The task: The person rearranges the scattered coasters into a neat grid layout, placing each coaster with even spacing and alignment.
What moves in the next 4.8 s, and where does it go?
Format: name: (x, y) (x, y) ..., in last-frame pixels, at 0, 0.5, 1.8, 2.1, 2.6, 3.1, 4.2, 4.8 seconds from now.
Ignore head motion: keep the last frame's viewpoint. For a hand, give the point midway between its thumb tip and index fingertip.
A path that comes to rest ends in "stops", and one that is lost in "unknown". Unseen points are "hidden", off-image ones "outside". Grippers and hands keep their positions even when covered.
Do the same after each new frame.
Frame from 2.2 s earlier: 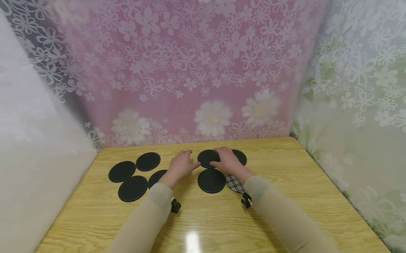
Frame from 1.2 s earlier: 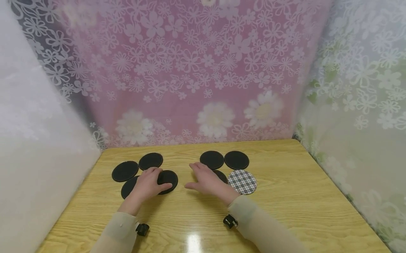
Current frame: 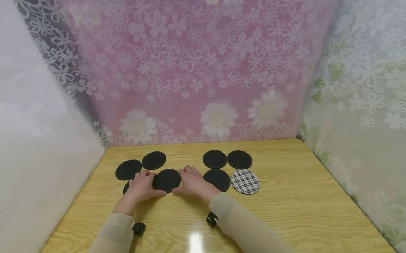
round black coaster: (167, 181) (167, 181) (166, 179) (167, 178) (171, 174) (182, 171) (190, 177) (190, 178)
left hand: (165, 183) (166, 184) (166, 183) (166, 182) (170, 178) (180, 175) (187, 180) (187, 181)
right hand: (180, 180) (179, 181) (181, 182) (180, 181) (184, 175) (195, 173) (203, 176) (203, 178)

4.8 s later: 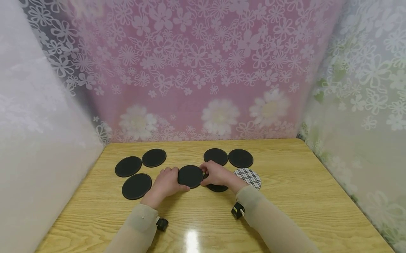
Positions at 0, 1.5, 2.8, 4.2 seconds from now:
left hand: (188, 180) (180, 164) (154, 157) (158, 163)
right hand: (204, 176) (200, 162) (178, 156) (177, 162)

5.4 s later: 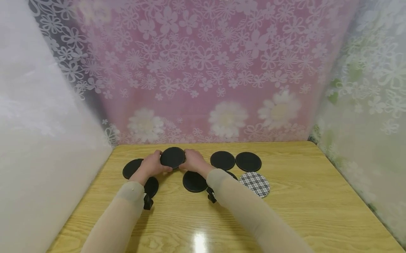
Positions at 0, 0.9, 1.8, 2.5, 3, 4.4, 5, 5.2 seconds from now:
round black coaster: (173, 157) (190, 155) (197, 157) (198, 158) stops
left hand: (172, 161) (188, 157) (195, 159) (196, 160) (196, 161) (188, 159) (169, 165) (162, 167)
right hand: (186, 160) (202, 157) (209, 159) (211, 159) (211, 159) (202, 157) (185, 164) (179, 168)

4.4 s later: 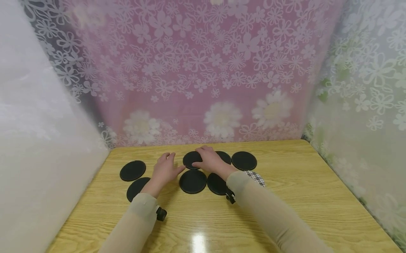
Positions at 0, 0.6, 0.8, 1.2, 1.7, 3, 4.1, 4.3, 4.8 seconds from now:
round black coaster: (140, 190) (140, 190) (140, 190) (140, 190) (140, 190) (141, 190) (145, 185) (151, 182) (163, 178)
left hand: (184, 159) (165, 166) (159, 168) (148, 173) (143, 179) (142, 191) (146, 188) (150, 185) (162, 181)
right hand: (198, 157) (181, 164) (175, 168) (168, 175) (160, 183) (157, 187) (161, 185) (165, 182) (176, 179)

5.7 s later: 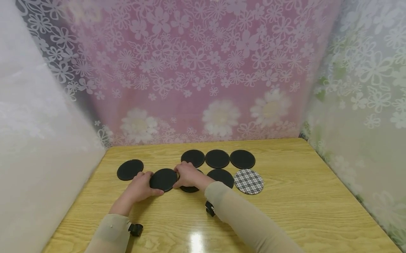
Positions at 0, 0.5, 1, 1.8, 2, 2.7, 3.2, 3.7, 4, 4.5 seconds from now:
round black coaster: (130, 170) (130, 170) (130, 170) (130, 170) (130, 170) (130, 170) (131, 169) (134, 170) (137, 168) (142, 166)
right hand: (178, 179) (179, 179) (178, 178) (177, 170) (172, 166) (160, 163) (157, 167) stops

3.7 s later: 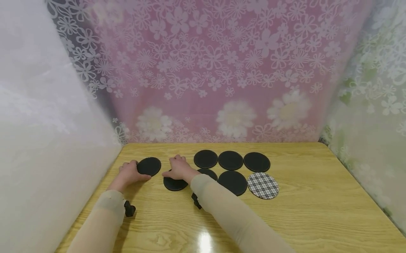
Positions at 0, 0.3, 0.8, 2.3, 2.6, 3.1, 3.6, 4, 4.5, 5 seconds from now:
round black coaster: (148, 167) (152, 166) (156, 164) (176, 154) (180, 155) (182, 156) stops
left hand: (148, 170) (151, 168) (157, 166) (176, 156) (179, 157) stops
right hand: (170, 166) (172, 166) (170, 165) (189, 154) (193, 155) (195, 156) stops

